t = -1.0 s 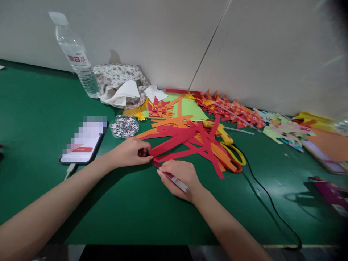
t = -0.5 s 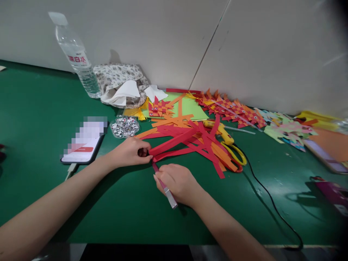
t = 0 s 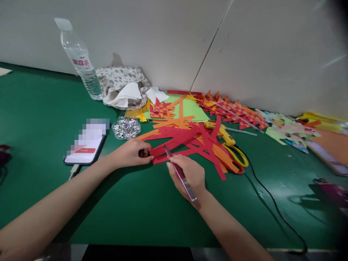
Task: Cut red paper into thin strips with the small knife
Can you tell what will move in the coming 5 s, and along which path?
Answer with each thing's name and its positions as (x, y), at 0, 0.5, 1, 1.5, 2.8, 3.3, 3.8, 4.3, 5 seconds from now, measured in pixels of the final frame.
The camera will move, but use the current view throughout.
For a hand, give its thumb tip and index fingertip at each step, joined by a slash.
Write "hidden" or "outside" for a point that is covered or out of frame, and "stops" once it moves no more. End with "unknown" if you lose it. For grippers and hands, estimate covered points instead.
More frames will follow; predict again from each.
small pink utility knife: (181, 176) (165, 178) (175, 169) (194, 161) (187, 159) (183, 163) (184, 162) (185, 161) (229, 152)
wide folded red paper: (174, 143) (173, 142) (173, 138) (170, 135) (168, 160) (167, 165) (167, 162) (168, 164) (171, 148)
thin red paper strip: (183, 154) (185, 157) (187, 157) (177, 147) (172, 142) stops
left hand: (153, 157)/(146, 158) (152, 157)/(143, 158) (153, 150)/(147, 152) (155, 147)/(148, 153) (160, 162)/(160, 161) (158, 164)/(160, 160) (159, 167)/(162, 160) (158, 165)/(161, 163) (156, 153)/(155, 147)
right hand: (169, 165)/(168, 162) (160, 171)/(155, 166) (169, 163)/(169, 166) (181, 151)/(185, 155) (181, 164)/(175, 165) (169, 168)/(176, 170) (170, 163)/(178, 166) (181, 165)/(180, 168) (211, 142)/(219, 146)

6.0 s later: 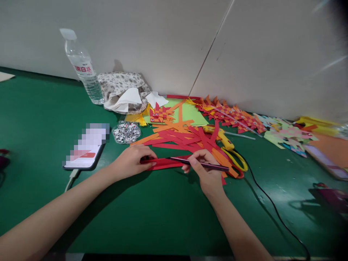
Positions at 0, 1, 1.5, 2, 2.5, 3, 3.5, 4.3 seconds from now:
small pink utility knife: (201, 165) (186, 160) (208, 155) (192, 163) (192, 162) (181, 163) (187, 161) (191, 160)
left hand: (156, 162)/(157, 162) (155, 162)/(155, 162) (156, 162)/(154, 163) (157, 163)/(157, 162) (148, 167)/(157, 161) (147, 169)/(158, 161) stops
right hand: (190, 158)/(190, 161) (175, 157)/(179, 162) (196, 151)/(201, 158) (180, 159)/(185, 166) (180, 159)/(184, 166) (169, 161)/(172, 165) (175, 158)/(180, 164) (179, 157)/(184, 163)

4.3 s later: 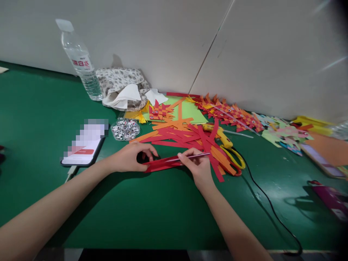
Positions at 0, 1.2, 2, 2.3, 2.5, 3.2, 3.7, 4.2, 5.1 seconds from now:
small pink utility knife: (190, 157) (199, 153) (189, 156) (184, 158) (189, 156) (191, 156) (186, 158) (201, 155) (185, 161)
left hand: (147, 166)/(156, 159) (147, 166)/(154, 160) (156, 167)/(156, 154) (158, 165)/(158, 156) (157, 165)/(159, 155) (157, 161)/(156, 157) (157, 161)/(159, 157) (160, 167)/(160, 157) (150, 165)/(158, 160)
right hand: (179, 154)/(183, 160) (190, 149)/(194, 155) (178, 153)/(183, 159) (173, 156)/(177, 160) (177, 153)/(183, 159) (185, 155)/(188, 157) (180, 157)/(181, 160) (197, 151)/(202, 157) (178, 160)/(180, 163)

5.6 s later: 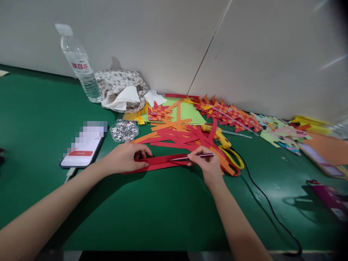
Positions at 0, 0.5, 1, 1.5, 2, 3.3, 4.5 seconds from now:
small pink utility knife: (194, 157) (204, 148) (191, 154) (189, 153) (204, 150) (198, 153) (187, 158)
wide folded red paper: (160, 163) (156, 149) (164, 166) (167, 162) (174, 170) (175, 169) (172, 168)
left hand: (147, 164)/(150, 158) (152, 155)/(150, 144) (162, 162)/(160, 151) (154, 151)/(152, 138) (148, 153)/(151, 153) (159, 165)/(158, 165) (155, 163)/(157, 161)
right hand: (187, 154)/(193, 158) (207, 140)/(196, 143) (172, 158)/(182, 149) (175, 160)/(180, 151) (195, 148)/(193, 144) (181, 149)/(183, 154) (167, 158)/(173, 163)

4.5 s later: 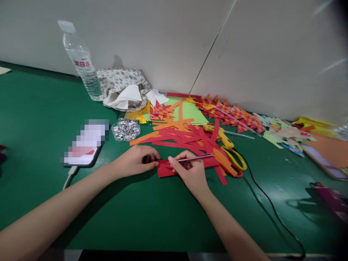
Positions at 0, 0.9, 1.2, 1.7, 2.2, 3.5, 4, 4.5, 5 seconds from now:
small pink utility knife: (190, 159) (194, 161) (192, 159) (188, 160) (185, 161) (192, 157) (225, 167) (198, 170) (201, 165)
wide folded red paper: (174, 169) (177, 165) (178, 171) (175, 172) (177, 171) (178, 171) (174, 138) (158, 134) (166, 159)
left hand: (158, 163)/(159, 161) (160, 170)/(156, 171) (163, 178)/(159, 178) (156, 163)/(157, 160) (158, 166)/(158, 166) (156, 167)/(158, 167) (159, 150)/(155, 153) (166, 172)/(168, 172) (154, 156)/(156, 150)
right hand: (169, 158)/(176, 163) (178, 154)/(179, 158) (180, 150)/(178, 159) (173, 157)/(181, 162) (169, 159)/(177, 165) (177, 154)/(186, 161) (221, 145)/(208, 144) (181, 156)/(190, 159) (189, 158)/(193, 155)

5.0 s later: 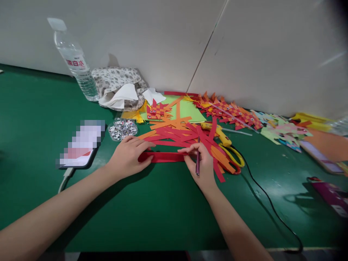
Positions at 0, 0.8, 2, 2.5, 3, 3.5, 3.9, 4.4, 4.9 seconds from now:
small pink utility knife: (198, 163) (209, 158) (187, 153) (186, 153) (200, 151) (206, 150) (212, 150) (198, 152) (185, 153)
left hand: (150, 155)/(153, 149) (153, 156)/(148, 153) stops
right hand: (186, 156)/(190, 153) (216, 149)/(204, 147) (178, 151)/(184, 156) (179, 150)/(184, 155) (192, 147)/(197, 153) (199, 146)/(204, 151) (206, 146)/(210, 151) (192, 147)/(197, 153) (177, 151)/(182, 155)

